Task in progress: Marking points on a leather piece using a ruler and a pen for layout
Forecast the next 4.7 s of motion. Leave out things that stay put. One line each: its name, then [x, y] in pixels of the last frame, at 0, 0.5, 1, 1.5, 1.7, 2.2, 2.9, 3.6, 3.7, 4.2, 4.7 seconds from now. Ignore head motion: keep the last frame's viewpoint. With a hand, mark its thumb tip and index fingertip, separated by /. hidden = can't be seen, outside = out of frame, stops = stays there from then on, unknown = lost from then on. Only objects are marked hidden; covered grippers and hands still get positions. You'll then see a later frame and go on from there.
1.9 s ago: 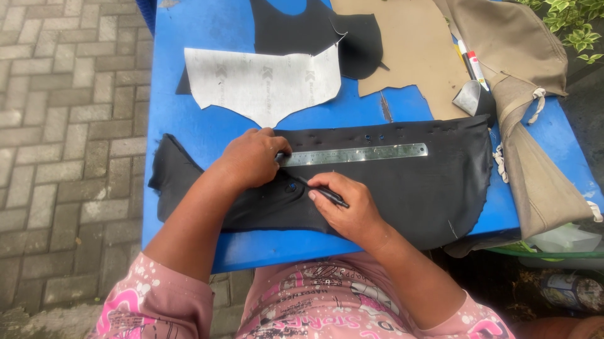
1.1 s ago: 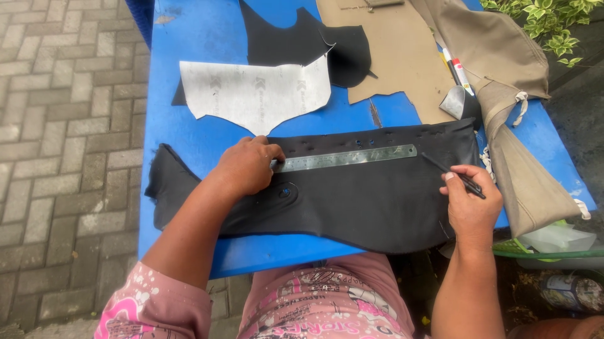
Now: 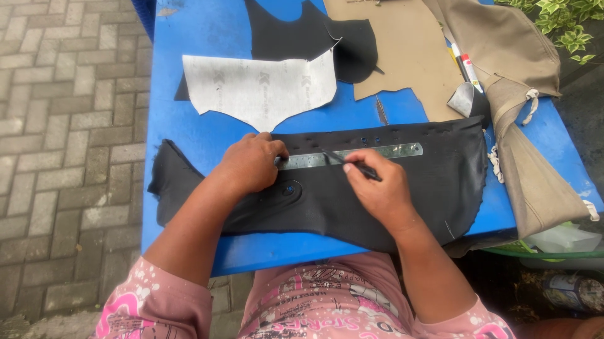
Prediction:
black pen: [352, 165] [453, 158] [450, 162] [305, 198] [337, 186] [452, 177] [321, 198] [438, 178] [451, 178] [457, 175] [317, 190]
left hand: [270, 167]/[280, 157] [272, 167]/[281, 157] [271, 167]/[286, 158] [267, 163]/[280, 156] [266, 164]/[282, 157] [264, 165]/[284, 158] [266, 164]/[279, 157] [263, 165]/[284, 157] [264, 165]/[284, 158] [269, 164]/[282, 157] [261, 157]/[263, 148]
right hand: [348, 169]/[346, 162] [446, 156]/[446, 150] [448, 160]/[446, 155] [298, 200]/[295, 191] [333, 190]/[330, 181] [452, 175]/[448, 171] [316, 201]/[312, 194] [437, 180]/[435, 174] [451, 178]/[447, 172] [457, 174]/[457, 169] [310, 192]/[309, 184]

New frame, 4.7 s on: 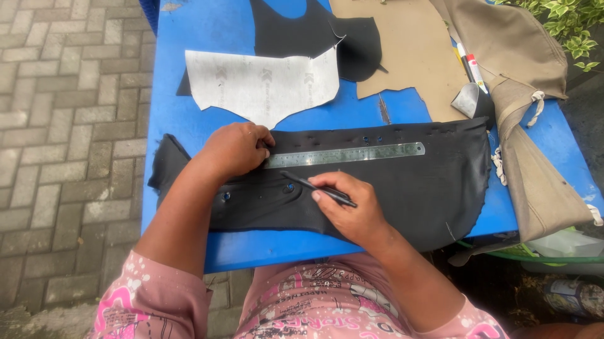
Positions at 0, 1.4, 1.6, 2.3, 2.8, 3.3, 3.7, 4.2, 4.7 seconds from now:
black pen: [320, 189] [343, 161] [425, 160] [452, 165] [408, 177] [393, 176] [396, 177] [448, 178] [360, 200]
left hand: [264, 156]/[267, 147] [260, 163]/[254, 157] [260, 163]/[254, 157] [300, 167]/[300, 145] [310, 173]/[312, 157] stops
right hand: [313, 192]/[312, 183] [339, 164]/[337, 157] [417, 158]/[415, 151] [449, 164]/[450, 160] [403, 175]/[406, 172] [389, 173]/[393, 169] [391, 174]/[394, 172] [445, 176]/[445, 172] [358, 204]/[357, 196]

